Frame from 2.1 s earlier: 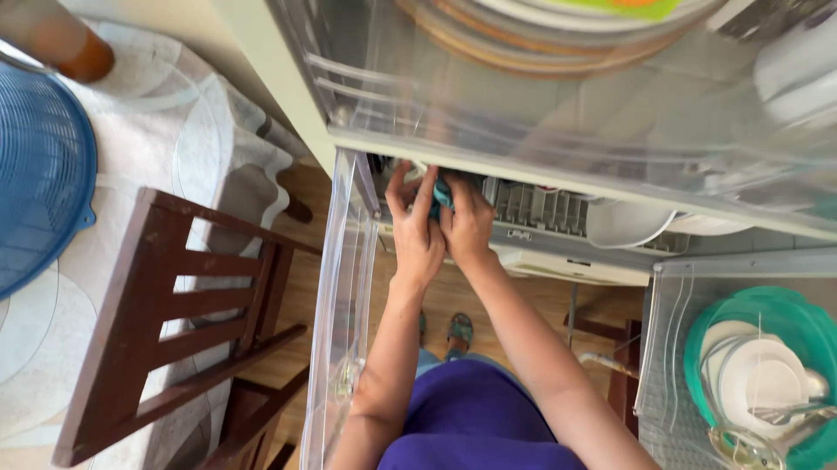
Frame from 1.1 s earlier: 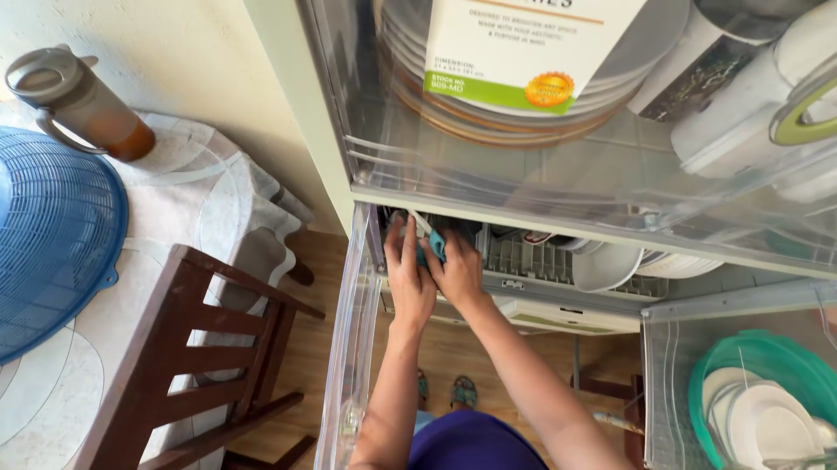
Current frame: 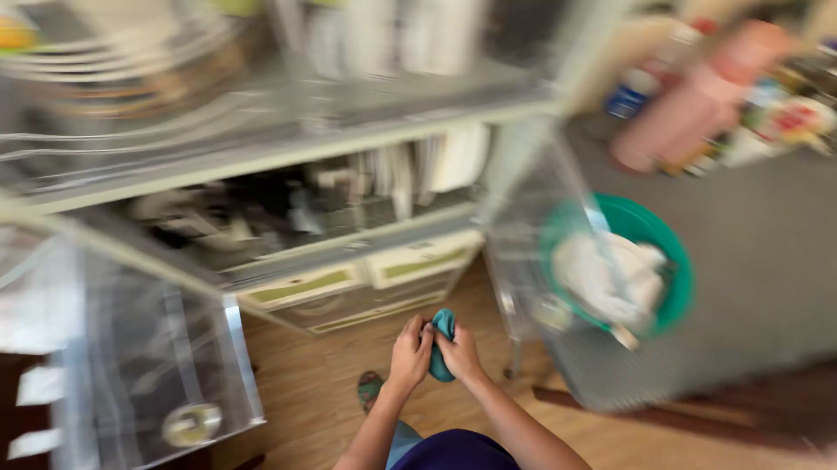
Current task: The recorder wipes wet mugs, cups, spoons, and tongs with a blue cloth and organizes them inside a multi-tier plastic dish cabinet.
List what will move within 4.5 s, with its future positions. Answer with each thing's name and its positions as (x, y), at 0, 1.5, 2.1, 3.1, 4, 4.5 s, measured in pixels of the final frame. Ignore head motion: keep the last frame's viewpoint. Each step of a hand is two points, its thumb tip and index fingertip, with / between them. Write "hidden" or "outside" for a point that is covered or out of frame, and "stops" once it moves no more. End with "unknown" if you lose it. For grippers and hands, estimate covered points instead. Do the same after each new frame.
teal cloth: (443, 345) (674, 287) (691, 279) (692, 229) (700, 195) (704, 234)
slotted metal tongs: hidden (649, 258) (710, 228) (686, 236) (704, 274) (699, 277)
left hand: (428, 323)/(430, 319) (619, 264)/(622, 260) (661, 280)/(679, 224) (655, 309)/(659, 292) (669, 320)/(664, 291) (670, 333)/(667, 298)
right hand: (433, 326)/(433, 324) (663, 304)/(676, 275) (695, 258)/(693, 258) (686, 237)/(727, 205) (728, 209)/(718, 211) (700, 232)/(706, 227)

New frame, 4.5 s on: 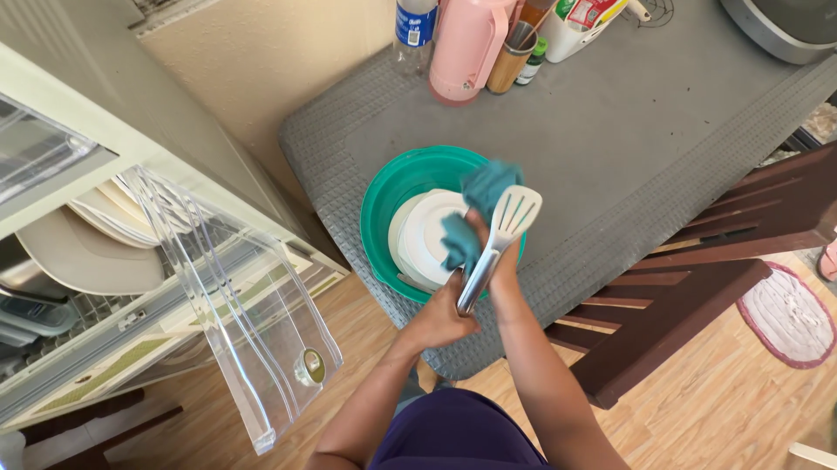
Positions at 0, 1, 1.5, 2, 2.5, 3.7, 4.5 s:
teal cloth: (479, 206) (539, 157) (482, 209) (526, 185) (493, 148) (470, 179) (525, 167)
slotted metal tongs: (494, 248) (466, 196) (436, 166) (428, 157) (438, 166) (430, 179) (470, 188)
left hand: (477, 324)/(471, 283) (473, 256)/(463, 251) (424, 230)/(451, 213) (434, 233)/(436, 224) (469, 261)/(458, 256) (440, 257)/(435, 205) (468, 269)/(462, 236)
right hand: (469, 209)/(482, 194) (534, 160)/(513, 161) (472, 221)/(461, 203) (571, 184)/(529, 160) (521, 151)/(495, 136) (502, 190)/(491, 169) (528, 185)/(548, 162)

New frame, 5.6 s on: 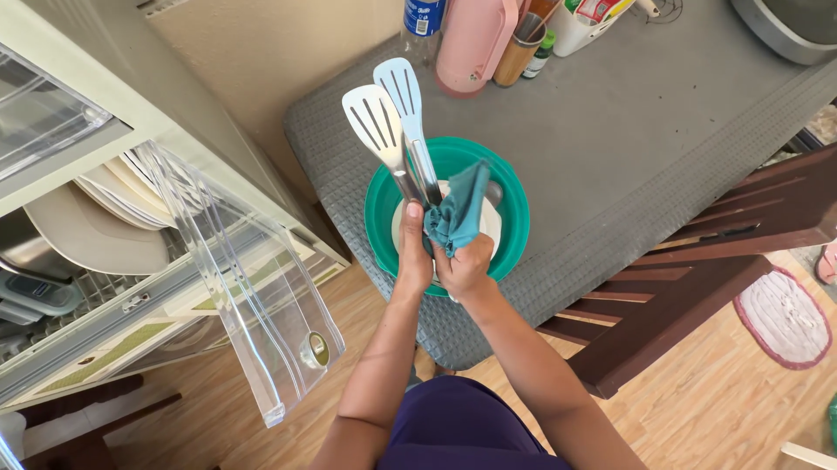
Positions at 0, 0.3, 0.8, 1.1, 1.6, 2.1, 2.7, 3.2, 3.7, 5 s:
teal cloth: (458, 210) (561, 203) (552, 198) (541, 162) (462, 190) (506, 234) (516, 415) (400, 414) (242, 442) outside
slotted metal tongs: (405, 159) (405, 155) (426, 184) (482, 257) (471, 252) (471, 219) (460, 330) outside (247, 454) (151, 417)
left hand: (409, 205)/(437, 195) (403, 192)/(441, 191) (391, 193)/(456, 220) (463, 253)/(480, 296) (470, 276)/(463, 273) (450, 272)/(464, 271) (472, 403)/(479, 363) outside/(354, 466) outside outside/(157, 444)
right hand: (430, 233)/(435, 222) (509, 210)/(506, 191) (538, 210)/(526, 194) (523, 173)/(531, 142) (478, 203)/(476, 182) (510, 240)/(492, 225) (503, 442)/(494, 409) (421, 406)/(411, 420) outside/(240, 440) outside

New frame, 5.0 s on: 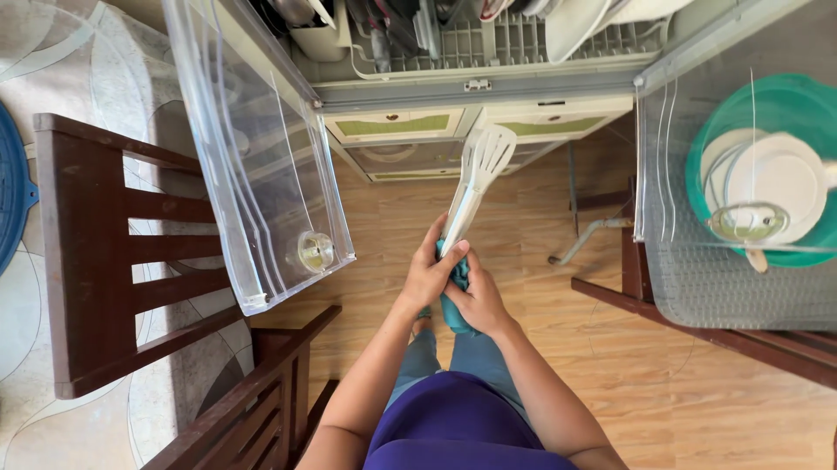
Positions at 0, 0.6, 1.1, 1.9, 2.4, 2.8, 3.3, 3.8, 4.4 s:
teal cloth: (455, 287) (473, 64) (443, 22) outside (457, 0) (482, 7) (567, 248) (801, 344) outside
slotted metal tongs: (471, 189) (400, 141) (386, 116) (394, 6) outside (385, 11) (385, 11) hidden hidden
left hand: (464, 245)/(446, 214) (427, 202)/(377, 172) (403, 178)/(362, 149) (403, 25)/(380, 13) (394, 45)/(383, 8) (405, 82)/(387, 36) (548, 253)/(558, 250) (762, 329)/(752, 317) outside
right hand: (440, 280)/(447, 247) (435, 83)/(479, 47) (379, 30)/outside outside (400, 2)/outside (465, 45)/outside (575, 250)/(586, 223) outside/(836, 348) outside

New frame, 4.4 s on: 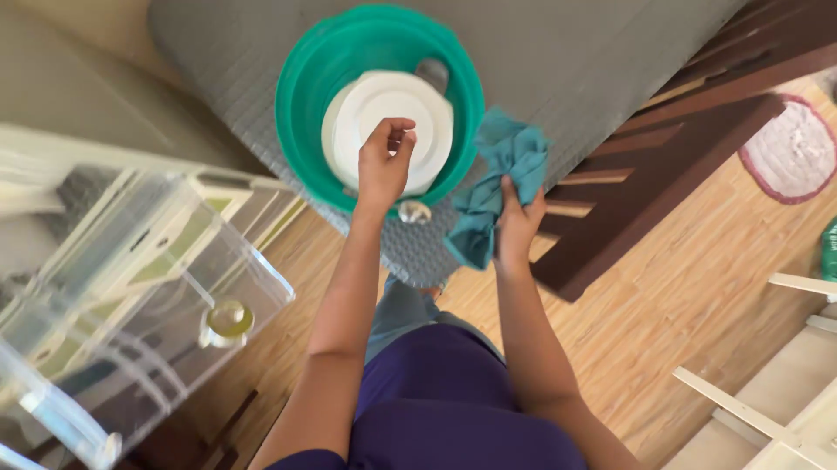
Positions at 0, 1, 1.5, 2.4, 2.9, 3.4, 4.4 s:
teal cloth: (497, 183) (427, 86) (422, 92) outside outside (387, 42) (364, 79)
large metal serving spoon: (432, 74) hidden hidden (408, 17) outside (405, 98) (342, 81)
left hand: (412, 133)/(415, 123) (418, 97)/(417, 92) (406, 117)/(398, 121) (391, 106)/(386, 105) (391, 67)/(400, 88) (398, 144)/(400, 164) (385, 80)/(345, 58)
right hand: (498, 179)/(505, 164) (428, 100)/(434, 87) (425, 107)/(429, 96) (465, 12)/outside outside (399, 54)/(402, 28) (364, 117)/(376, 100)

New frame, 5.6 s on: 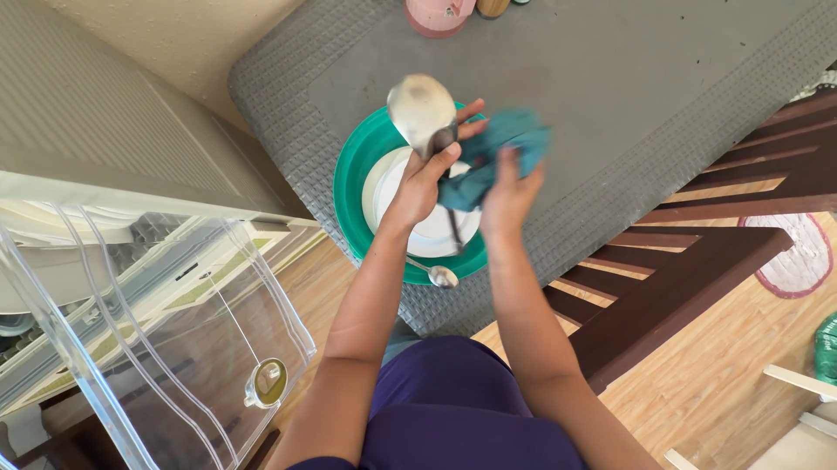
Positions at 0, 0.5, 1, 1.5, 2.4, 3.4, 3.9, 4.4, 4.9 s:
teal cloth: (494, 154) (429, 216) (452, 257) (495, 280) (508, 372) outside outside (189, 365) (129, 444)
large metal serving spoon: (434, 144) (383, 134) (445, 92) (490, 177) (438, 355) outside outside (163, 433) (66, 383)
left hand: (456, 148)/(482, 126) (375, 122)/(419, 105) (454, 160)/(484, 146) (468, 251)/(479, 252) (426, 407)/(438, 417) outside outside outside (122, 467)/(117, 455)
right hand: (495, 146)/(512, 130) (422, 201)/(446, 186) (459, 235)/(463, 237) (491, 237)/(498, 221) (537, 349)/(546, 332) outside outside (123, 317)/(137, 310) (76, 415)/(96, 396)

